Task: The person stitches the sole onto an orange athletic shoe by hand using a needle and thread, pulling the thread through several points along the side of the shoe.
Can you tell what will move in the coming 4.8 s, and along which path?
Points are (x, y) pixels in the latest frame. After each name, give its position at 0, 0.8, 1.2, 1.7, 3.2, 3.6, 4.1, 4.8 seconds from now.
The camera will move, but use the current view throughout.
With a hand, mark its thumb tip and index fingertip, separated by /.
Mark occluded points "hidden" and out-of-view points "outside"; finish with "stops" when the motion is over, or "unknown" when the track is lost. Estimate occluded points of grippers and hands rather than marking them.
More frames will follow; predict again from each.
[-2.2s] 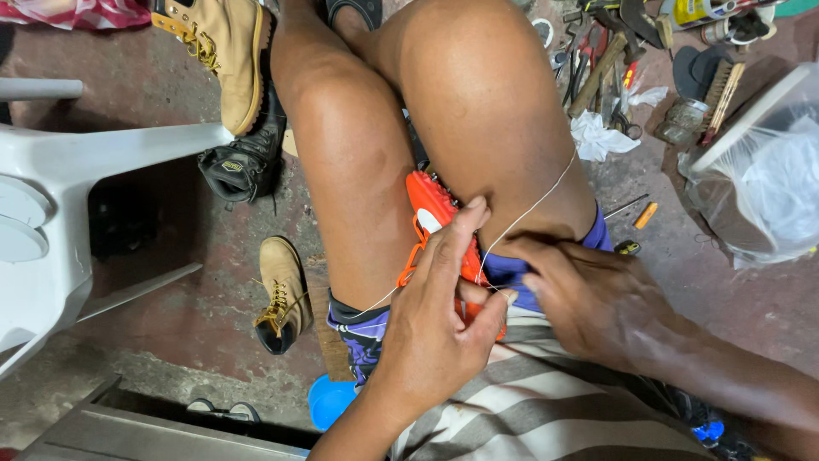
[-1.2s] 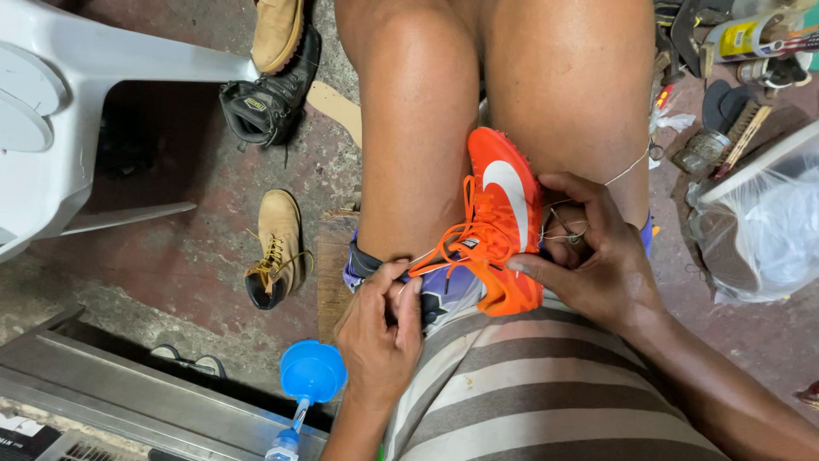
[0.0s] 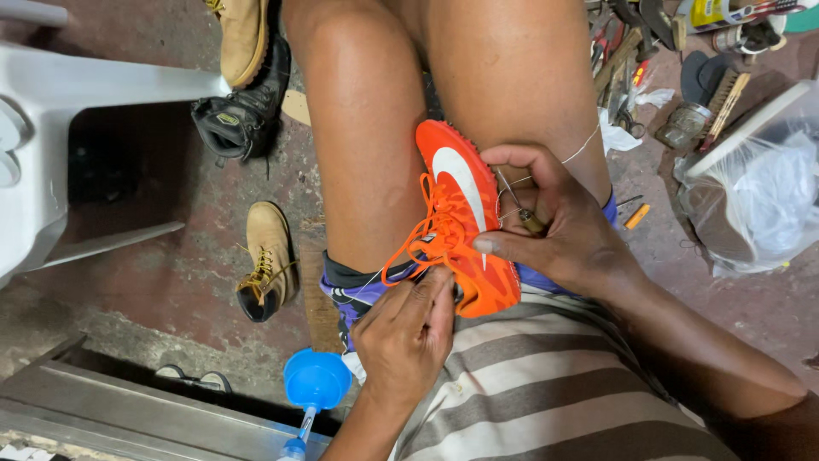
wooden-handled stitching needle (awl): (527, 218) (531, 196) (525, 238) hidden (582, 217) (562, 199) (530, 239) (526, 222)
white thread: (569, 158) (578, 145) (565, 158) (571, 183) (523, 219) (581, 141) (560, 169) (558, 168)
left hand: (448, 281)/(441, 264) (450, 282)/(439, 265) (460, 270)/(454, 249) (473, 259)/(463, 262) (446, 251)/(431, 274) (467, 262)/(456, 256) (465, 267)/(458, 268) (468, 287)/(459, 266)
right hand: (481, 247)/(486, 167) (492, 232)/(492, 147) (478, 261)/(484, 173) (546, 291)/(539, 182) (548, 233)/(564, 237) (535, 202)/(546, 221) (488, 244)/(510, 248) (485, 212)/(503, 219)

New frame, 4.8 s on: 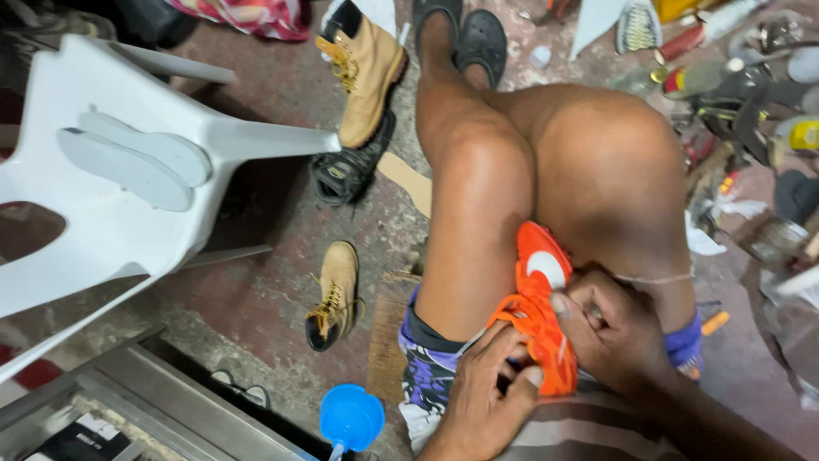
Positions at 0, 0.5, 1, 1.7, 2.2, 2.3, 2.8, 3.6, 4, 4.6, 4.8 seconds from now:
orange spiked athletic shoe: (540, 305) (525, 289) (528, 289) (529, 281) (534, 278) (533, 277) (535, 275) (541, 281) (546, 280) stops
wooden-handled stitching needle (awl): (594, 314) (734, 312) (625, 353) (623, 340) hidden hidden hidden hidden hidden (617, 303) (625, 314)
white thread: (640, 279) (653, 287) (674, 282) (674, 282) (674, 282) (674, 282) (643, 303) (596, 334) (594, 344) (594, 350) (594, 351)
left hand: (536, 367)/(529, 346) (533, 339)/(535, 318) (536, 339)/(537, 316) (545, 335)/(543, 316) (551, 338)/(543, 316) (551, 337)/(541, 315) (554, 336)/(541, 315) (447, 353)/(457, 346) (462, 350)/(444, 312) (491, 361)/(501, 365) (519, 336)/(526, 337)
right hand: (555, 297)/(571, 306) (756, 282)/(722, 281) (592, 335)/(574, 303) (599, 327)/(578, 294) (603, 326)/(582, 302) (602, 323)/(581, 306) (593, 313)/(585, 307) (585, 299)/(593, 296) (594, 296)/(603, 295) (590, 303)/(599, 296) (594, 309)/(596, 297)

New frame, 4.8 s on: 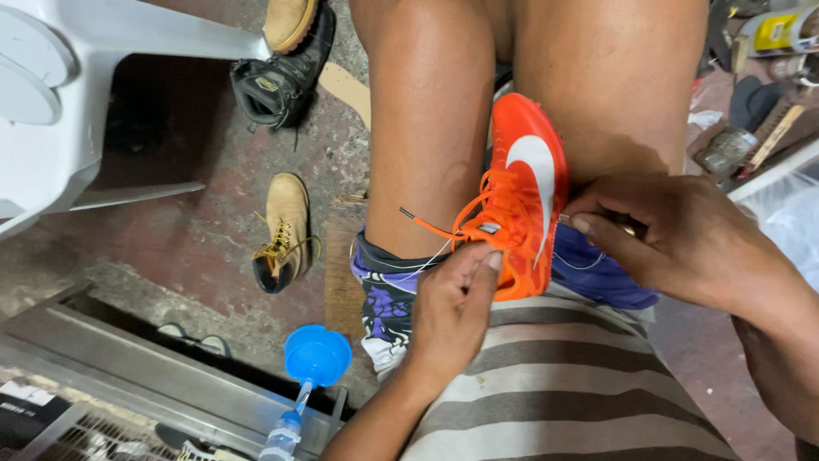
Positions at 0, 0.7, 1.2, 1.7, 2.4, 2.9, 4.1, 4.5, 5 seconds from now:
orange spiked athletic shoe: (522, 199) (514, 210) (510, 210) (510, 211) (507, 206) (514, 205) (525, 206) (532, 198) (543, 193)
wooden-handled stitching needle (awl): (608, 227) hidden hidden hidden (583, 216) hidden hidden (608, 261) hidden
white thread: (578, 266) (594, 263) (589, 259) (581, 258) (569, 257) (600, 216) (597, 226) (691, 196) (611, 222)
left hand: (491, 260)/(498, 262) (488, 260)/(493, 266) (485, 264)/(496, 259) (488, 266)/(500, 269) (496, 247)/(510, 244) (459, 266)/(449, 239) (493, 220)/(504, 178) (563, 281)/(593, 197) (587, 293)/(596, 172)
right hand: (574, 224)/(576, 210) (585, 233)/(581, 229) (580, 243)/(570, 232) (580, 239)/(573, 228) (568, 233)/(627, 221) (607, 235)/(627, 222) (560, 242)/(568, 229) (600, 298)/(600, 297) (600, 221)/(610, 211)

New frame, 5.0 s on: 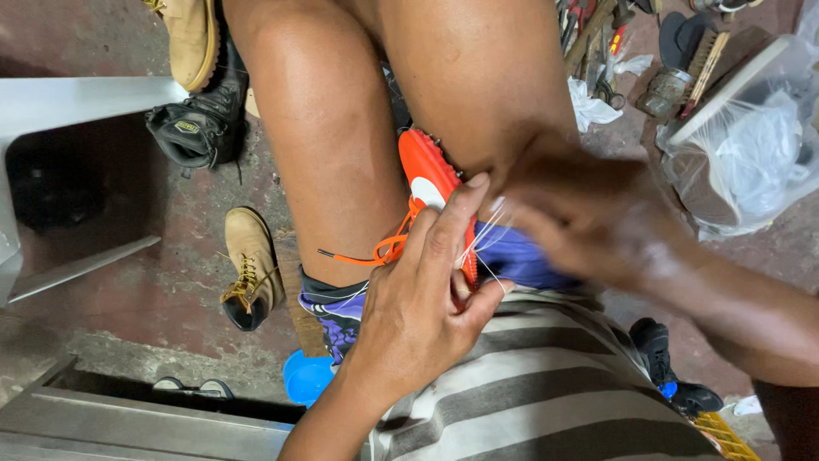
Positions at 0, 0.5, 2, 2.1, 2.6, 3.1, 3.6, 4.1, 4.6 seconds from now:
orange spiked athletic shoe: (435, 205) (432, 196) (431, 216) (432, 216) (427, 217) (424, 223) (426, 217) (422, 216) (429, 218)
wooden-handled stitching needle (awl): hidden hidden (500, 227) (503, 229) (493, 229) (477, 239) (488, 221) (484, 234) hidden
white thread: (481, 233) (518, 164) (528, 152) (526, 156) (527, 150) (535, 145) (534, 133) (512, 148) (512, 158)
left hand: (502, 291)/(473, 179) (507, 277)/(473, 173) (373, 283)/(365, 274) (371, 285)/(359, 274) (389, 291)/(362, 329) (294, 331)/(297, 359) (299, 322)/(296, 330) (415, 272)/(395, 246) (420, 267)/(401, 280)
right hand: (508, 215)/(514, 204) (584, 227)/(576, 189) (448, 255)/(465, 175) (448, 254)/(466, 175) (447, 255)/(458, 176) (438, 257)/(440, 186) (441, 247)/(448, 168) (455, 265)/(457, 154) (498, 290)/(493, 167)

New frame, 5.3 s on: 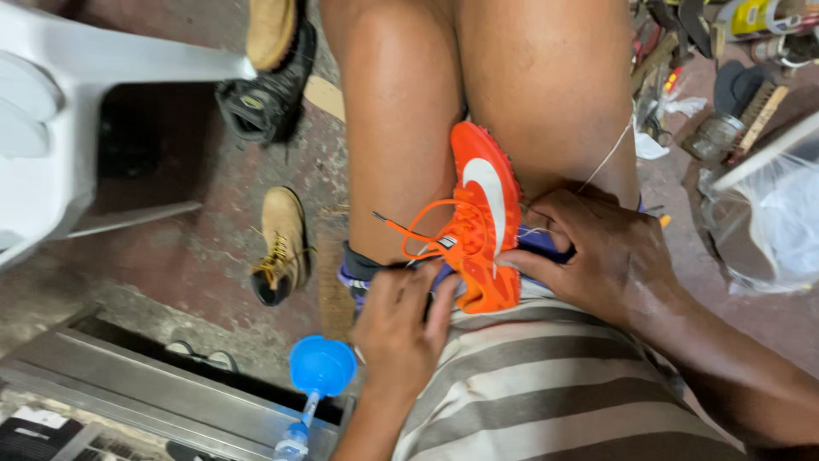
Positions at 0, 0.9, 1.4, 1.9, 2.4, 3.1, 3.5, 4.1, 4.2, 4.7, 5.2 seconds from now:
orange spiked athletic shoe: (484, 220) (493, 214) (487, 218) (487, 216) (488, 214) (505, 218) (502, 217) (472, 226) (474, 226) (488, 203) (488, 190)
wooden-handled stitching needle (awl): hidden hidden hidden hidden (545, 225) (564, 216) (562, 201) (610, 215) (619, 218) (674, 233) (594, 216)
white thread: (599, 169) (603, 157) (602, 163) (604, 159) (587, 152) (584, 163) (572, 162) (541, 220) (562, 228) (555, 176) (550, 148)
left hand: (449, 287)/(431, 272) (453, 266)/(441, 265) (438, 274)/(425, 306) (457, 273)/(443, 250) (478, 263)/(462, 267) (391, 277)/(381, 271) (545, 290)/(504, 295) (500, 269)/(487, 257) (492, 274)/(487, 258) (503, 256)/(486, 272) (509, 249)/(499, 252)
right hand: (513, 266)/(544, 223) (515, 247)/(531, 206) (504, 257)/(529, 218) (522, 246)/(543, 223) (506, 231)/(524, 235) (529, 211)/(541, 211) (528, 198)/(536, 205) (612, 202)/(605, 219) (653, 203)/(644, 217) (618, 220)/(605, 196) (557, 206)/(539, 177)

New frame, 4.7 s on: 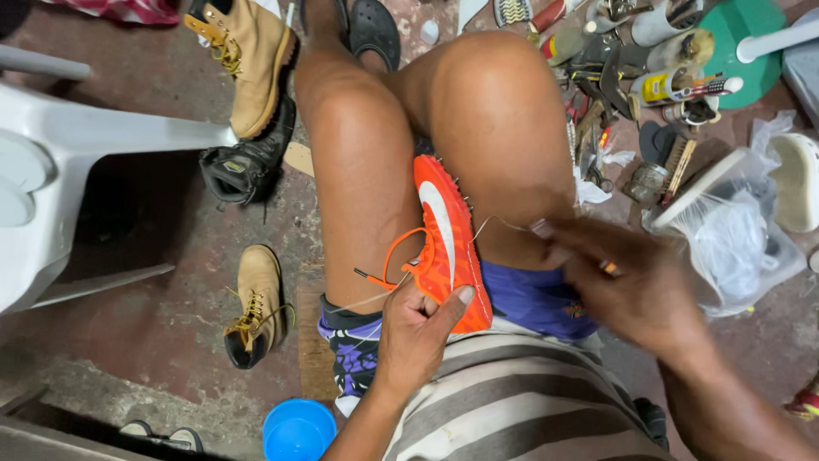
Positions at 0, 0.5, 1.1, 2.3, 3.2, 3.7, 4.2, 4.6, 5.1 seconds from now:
orange spiked athletic shoe: (450, 246) (450, 234) (447, 231) (435, 220) (464, 226) (460, 224) (443, 233) (443, 242) (452, 244)
wooden-handled stitching needle (awl): (607, 266) (539, 254) hidden hidden (535, 219) (540, 221) (524, 239) (526, 251) hidden
white thread: (502, 222) (493, 198) (493, 198) (493, 198) hidden hidden (367, 298) (377, 290) (379, 290)
left hand: (467, 293)/(453, 309) (472, 286)/(463, 290) (478, 288)/(464, 281) (466, 276)/(454, 261) (393, 302)/(377, 288) (394, 313)/(391, 305) (432, 299)/(443, 307) (444, 286)/(448, 302) (445, 284)/(450, 287)
right hand: (561, 256)/(547, 236) (508, 246)/(490, 222) (516, 252)/(486, 219) (495, 247)/(489, 235) (513, 225)/(514, 218) (507, 221)/(512, 213) (494, 245)/(484, 224) (491, 247)/(482, 232) (509, 249)/(502, 240)

